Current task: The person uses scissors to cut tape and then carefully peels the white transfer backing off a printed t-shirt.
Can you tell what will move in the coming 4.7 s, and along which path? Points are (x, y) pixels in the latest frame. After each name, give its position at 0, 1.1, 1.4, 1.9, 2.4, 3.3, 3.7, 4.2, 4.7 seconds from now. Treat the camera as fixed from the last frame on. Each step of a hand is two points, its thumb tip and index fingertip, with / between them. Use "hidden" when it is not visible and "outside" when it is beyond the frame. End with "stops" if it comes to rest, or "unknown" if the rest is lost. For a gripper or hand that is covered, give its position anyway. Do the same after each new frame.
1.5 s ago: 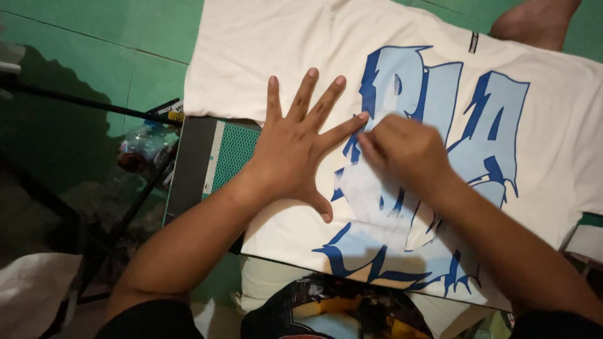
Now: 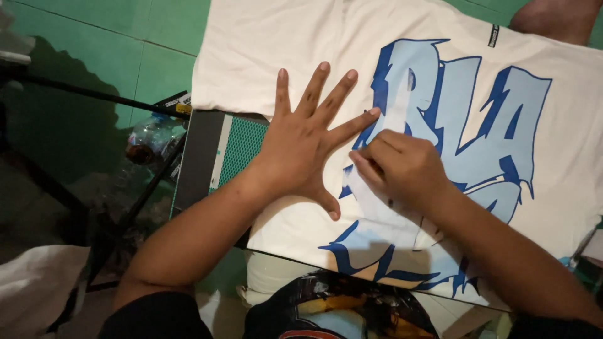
left hand: (337, 217)/(380, 110) (356, 200)/(376, 88) (356, 200)/(375, 87) (357, 201)/(374, 87) (357, 201)/(375, 88) (369, 194)/(390, 94) (364, 202)/(391, 100) (359, 207)/(391, 99) (359, 208)/(389, 100)
right hand: (350, 163)/(359, 167) (364, 141)/(375, 143) (362, 142)/(376, 146) (360, 145)/(372, 150) (355, 164)/(366, 167) (377, 141)/(391, 146) (374, 146)/(384, 150) (359, 160)/(369, 163) (358, 156)/(370, 158)

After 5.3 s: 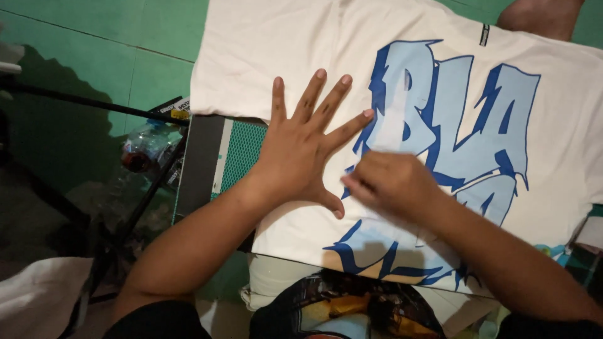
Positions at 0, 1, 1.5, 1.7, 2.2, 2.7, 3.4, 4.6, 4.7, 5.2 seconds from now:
left hand: (342, 215)/(374, 109) (341, 216)/(375, 108) (341, 216)/(375, 108) (341, 218)/(375, 108) (341, 217)/(369, 102) (349, 214)/(369, 99) (360, 201)/(389, 113) (344, 217)/(388, 106) (344, 217)/(388, 106) (341, 215)/(378, 111)
right hand: (346, 177)/(355, 178) (354, 194)/(363, 193) (362, 178)/(373, 182) (354, 203)/(363, 203) (364, 148)/(375, 154) (382, 118)/(396, 121) (368, 158)/(378, 163) (364, 187)/(374, 191) (359, 204)/(368, 208) (351, 164)/(365, 171)

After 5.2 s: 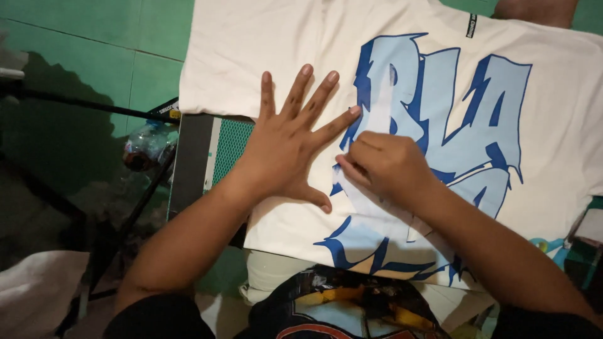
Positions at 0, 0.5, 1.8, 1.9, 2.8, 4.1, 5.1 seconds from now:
left hand: (331, 211)/(362, 106) (326, 214)/(361, 105) (328, 214)/(361, 104) (333, 206)/(353, 98) (336, 112)/(355, 73) (390, 53)/(406, 9) (371, 77)/(401, 51)
right hand: (339, 160)/(353, 166) (333, 173)/(345, 177) (336, 203)/(347, 201) (347, 172)/(353, 165) (363, 95)/(367, 92) (367, 94)/(362, 88) (366, 92)/(369, 91)

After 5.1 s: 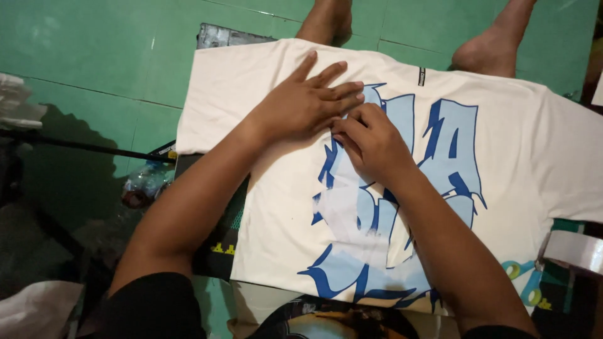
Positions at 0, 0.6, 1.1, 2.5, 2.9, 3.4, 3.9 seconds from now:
white translucent transfer backing: (340, 205) (340, 205) (340, 205) (326, 201) (326, 201) (331, 199) (329, 224)
left hand: (340, 119)/(364, 97) (341, 122)/(362, 96) (342, 125)/(362, 96) (343, 127)/(362, 98) (343, 128)/(362, 97) (344, 127)/(362, 98) (348, 159)/(362, 126)
right hand: (336, 132)/(338, 131) (334, 132)/(340, 134) (341, 137)/(345, 147) (339, 186)/(341, 186) (342, 193)/(343, 196) (342, 208)/(342, 207) (339, 192)/(339, 183)

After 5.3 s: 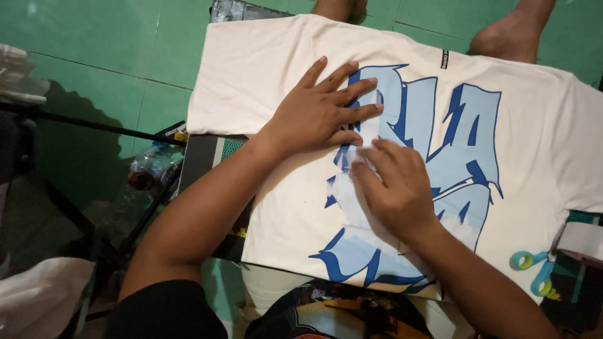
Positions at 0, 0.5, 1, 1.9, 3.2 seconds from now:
right hand: (352, 164)/(357, 161) (348, 178)/(350, 173) (348, 188)/(349, 182) (344, 201)/(348, 195) (346, 227)/(348, 216)

